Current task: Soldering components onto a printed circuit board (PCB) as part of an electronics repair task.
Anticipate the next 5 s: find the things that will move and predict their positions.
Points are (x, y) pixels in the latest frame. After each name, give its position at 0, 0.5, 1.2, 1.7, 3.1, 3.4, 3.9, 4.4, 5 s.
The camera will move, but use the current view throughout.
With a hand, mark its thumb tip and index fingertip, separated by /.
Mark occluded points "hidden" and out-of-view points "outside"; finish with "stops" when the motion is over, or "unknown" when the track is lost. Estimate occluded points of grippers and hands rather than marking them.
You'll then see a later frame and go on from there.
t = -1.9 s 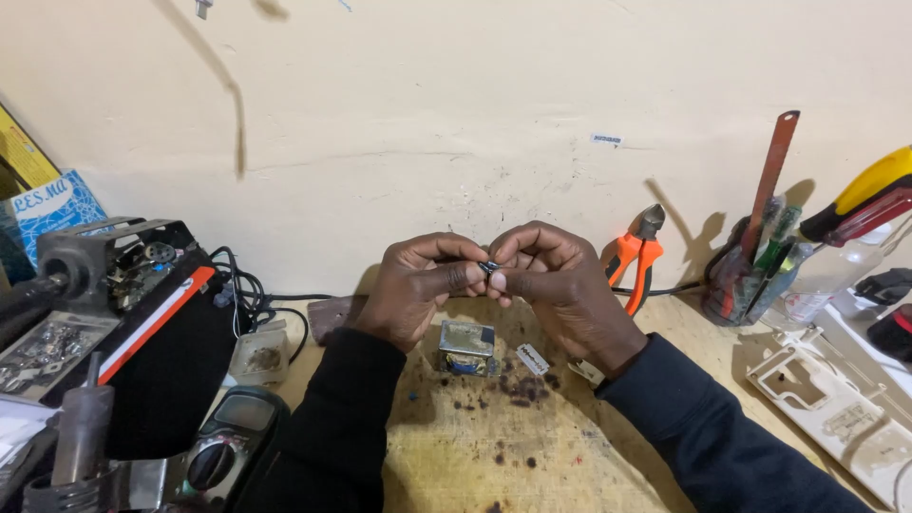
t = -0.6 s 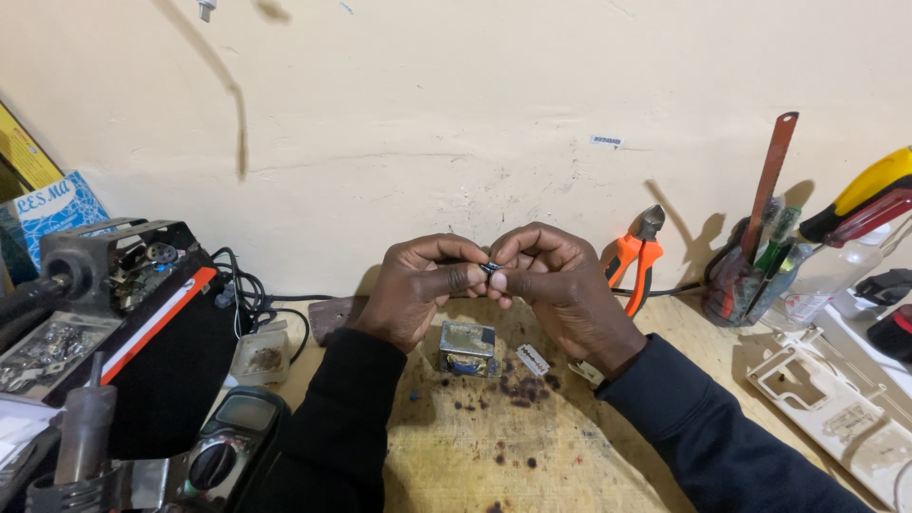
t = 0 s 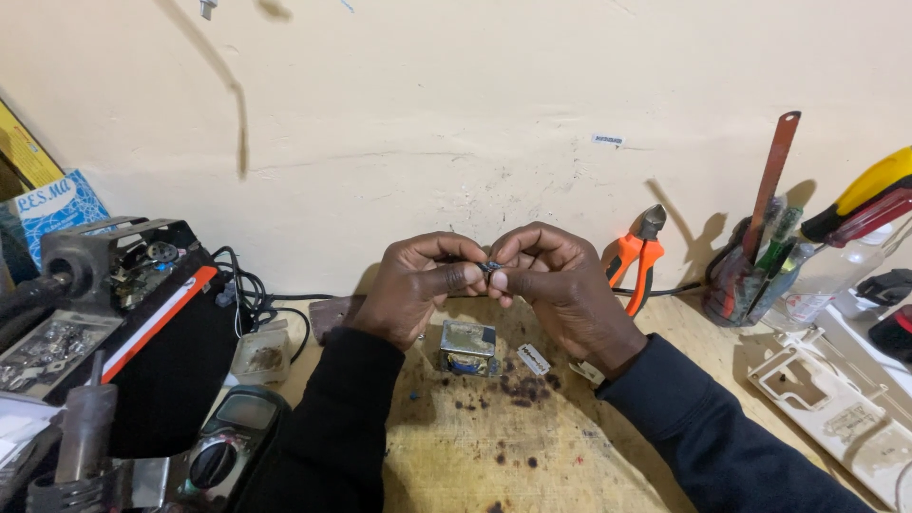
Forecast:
small black capacitor: (494, 266) (493, 269) (482, 281) (498, 258) (502, 251) (497, 247) (502, 252) hidden hidden
left hand: (483, 271)/(485, 254) (416, 300)/(421, 299) (338, 325)/(346, 325) (494, 262)/(499, 247) (499, 256)/(502, 248) (489, 248)/(493, 240) (499, 253)/(500, 245) (492, 250)/(499, 247) (498, 253)/(503, 254)
right hand: (493, 273)/(499, 259) (491, 275)/(495, 260) (482, 285)/(480, 271) (492, 266)/(492, 249) (516, 246)/(502, 263) (513, 239)/(499, 254) (514, 244)/(498, 257) (513, 245)/(500, 264) (517, 249)/(503, 266)

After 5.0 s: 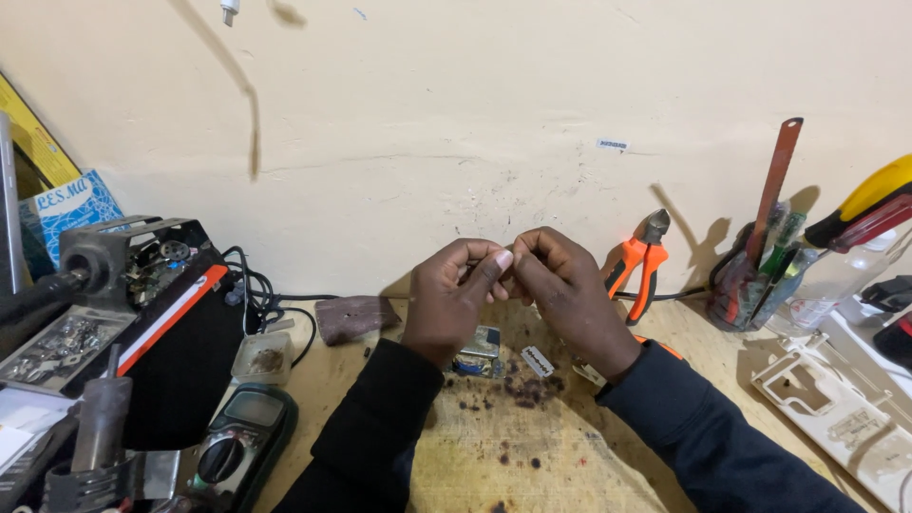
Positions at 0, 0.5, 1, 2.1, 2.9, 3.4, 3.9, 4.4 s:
green circuit board with attached white plug: (559, 331) (559, 331) (559, 331) (559, 331) (559, 331) (559, 331) (571, 313) (534, 259)
left hand: (502, 255)/(507, 256) (480, 237)/(491, 242) (495, 243)/(501, 243) (490, 246)/(500, 244) (496, 247)/(503, 247) (477, 239)/(487, 240) (471, 239)/(481, 245) (492, 243)/(497, 245)
right hand: (520, 251)/(507, 268) (511, 246)/(501, 247) (501, 259)/(509, 246) (512, 254)/(518, 245) (508, 260)/(514, 255) (528, 256)/(526, 235) (572, 305)/(586, 297) (547, 262)/(553, 272)

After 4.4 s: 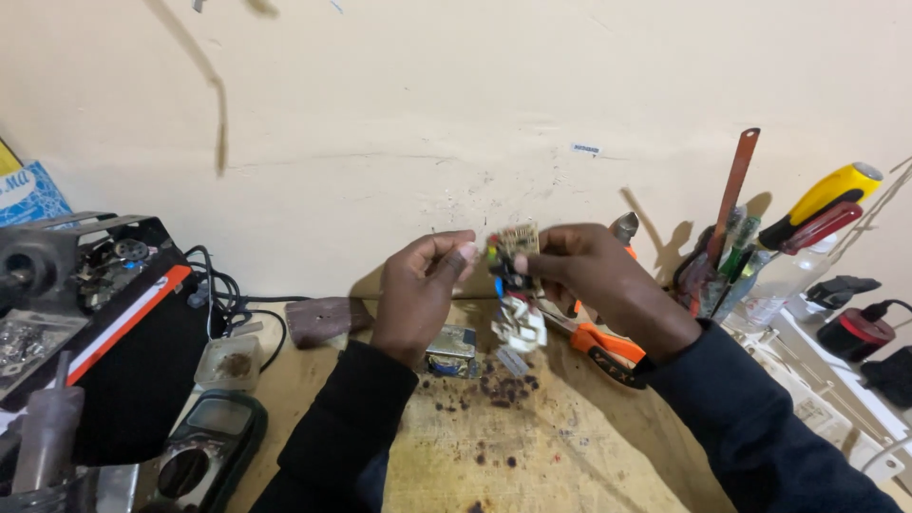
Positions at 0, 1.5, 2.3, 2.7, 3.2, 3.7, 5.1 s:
green circuit board with attached white plug: (516, 261) (538, 244) (541, 252) (530, 258) (532, 264) (528, 266) (524, 265)
left hand: (470, 245)/(475, 246) (496, 255)/(498, 254) (498, 258)/(500, 257) (512, 262)/(502, 253) (514, 268)/(510, 257) (501, 269)/(500, 259) (490, 253)/(492, 245)
right hand: (524, 264)/(529, 273) (528, 270)/(512, 231) (531, 288)/(506, 223) (536, 297)/(516, 233) (527, 300)/(509, 234) (533, 307)/(511, 246) (516, 298)/(489, 234)

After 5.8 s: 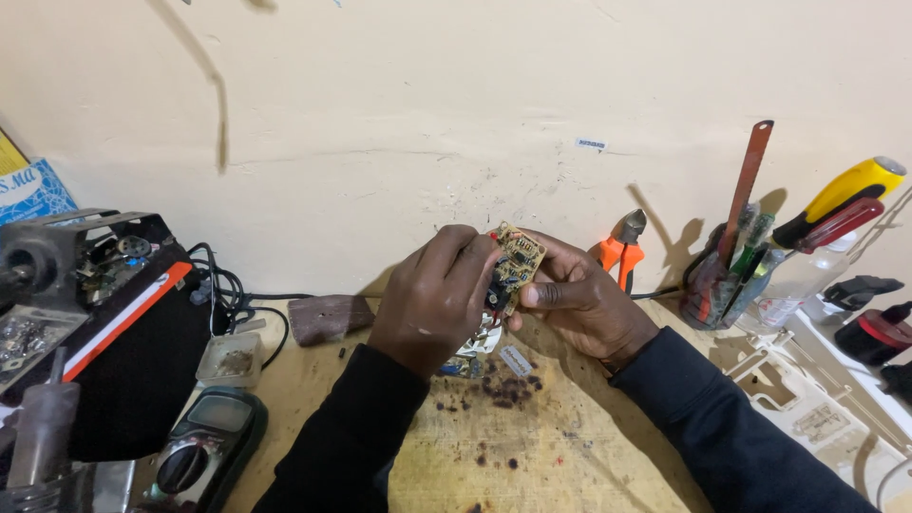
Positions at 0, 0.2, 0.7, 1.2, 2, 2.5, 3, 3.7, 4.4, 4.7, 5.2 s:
green circuit board with attached white plug: (514, 265) (514, 265) (513, 265) (511, 267) (511, 268) (509, 267) (507, 266) (504, 270) (518, 247) stops
left hand: (498, 253)/(493, 244) (496, 255)/(492, 247) (496, 255)/(492, 245) (496, 254)/(495, 245) (493, 252)/(486, 243) (494, 250)/(488, 243) (495, 249)/(489, 241) (497, 258)/(492, 252) (517, 267)/(497, 232) (515, 265)/(497, 228) (510, 262)/(500, 230)
right hand: (513, 300)/(489, 238) (512, 300)/(490, 238) (512, 299)/(491, 240) (508, 299)/(492, 234) (509, 295)/(492, 242) (513, 297)/(497, 249) (511, 299)/(497, 246) (498, 303)/(492, 248) (514, 280)/(510, 208) (507, 284)/(505, 215) (504, 284)/(505, 224)

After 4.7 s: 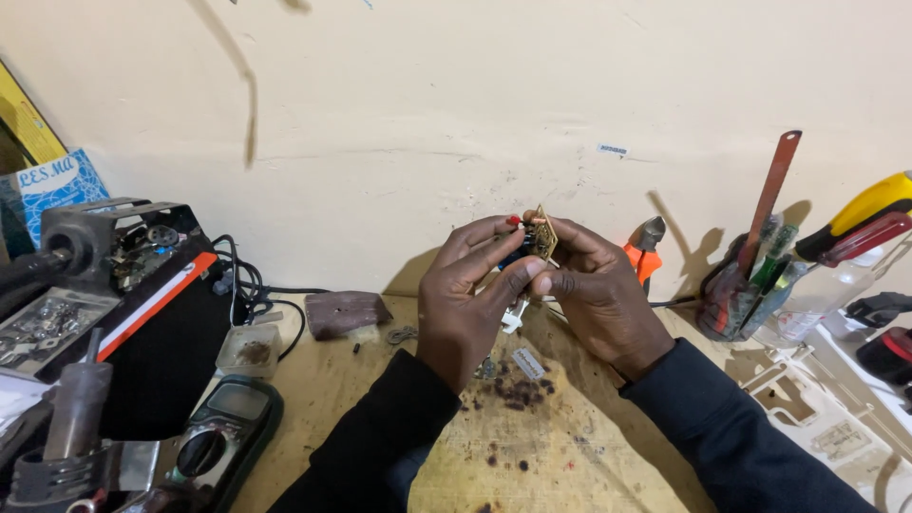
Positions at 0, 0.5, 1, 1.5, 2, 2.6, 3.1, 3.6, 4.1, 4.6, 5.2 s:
green circuit board with attached white plug: (539, 247) (536, 248) (547, 247) (543, 246) (520, 253) (511, 260) (499, 268) (486, 358) (472, 383) (483, 372) (481, 370)
small metal transformer: (486, 368) (486, 368) (486, 368) (486, 368) (486, 368) (486, 368) (486, 368) (487, 334) (488, 315) (489, 301) (489, 302)
left hand: (536, 265)/(519, 228) (531, 262)/(521, 230) (543, 273)/(529, 238) (539, 270)/(524, 237) (506, 237)/(506, 222) (500, 234)/(507, 221) (502, 231)/(510, 233) (492, 322)/(501, 313) (497, 358)/(496, 345) (494, 349)/(492, 350) (490, 345)/(491, 347)
right hand: (526, 284)/(526, 216) (523, 284)/(525, 225) (529, 292)/(524, 224) (535, 289)/(533, 233) (499, 288)/(535, 227) (489, 289)/(534, 228) (506, 271)/(522, 236) (513, 285)/(500, 281) (481, 351)/(467, 302) (498, 324)/(493, 277) (509, 309)/(498, 276)

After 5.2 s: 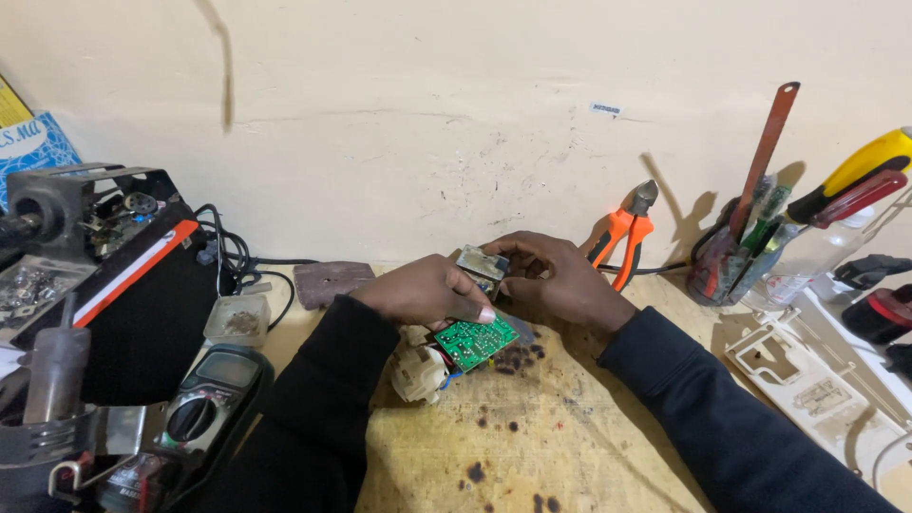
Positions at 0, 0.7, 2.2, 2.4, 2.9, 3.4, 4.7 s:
green circuit board with attached white plug: (475, 339) (492, 333) (481, 329) (480, 325) (497, 360) stops
small metal transformer: (482, 268) (498, 266) (486, 267) (486, 265) (491, 280) (497, 302) (497, 302)
black corded soldering iron: (14, 228) (14, 228) (14, 228) (14, 228) (14, 228) outside (640, 245)
left hand: (483, 313)/(485, 316) (509, 316)/(510, 293) (491, 294)/(487, 299) (484, 280)/(480, 296) (514, 259)/(506, 272) (508, 253)/(488, 282) (398, 289)/(409, 299)
right hand: (502, 278)/(491, 244) (490, 276)/(481, 245) (503, 274)/(488, 240) (504, 278)/(487, 241) (414, 252)/(405, 223) outside (654, 200)/(633, 223)

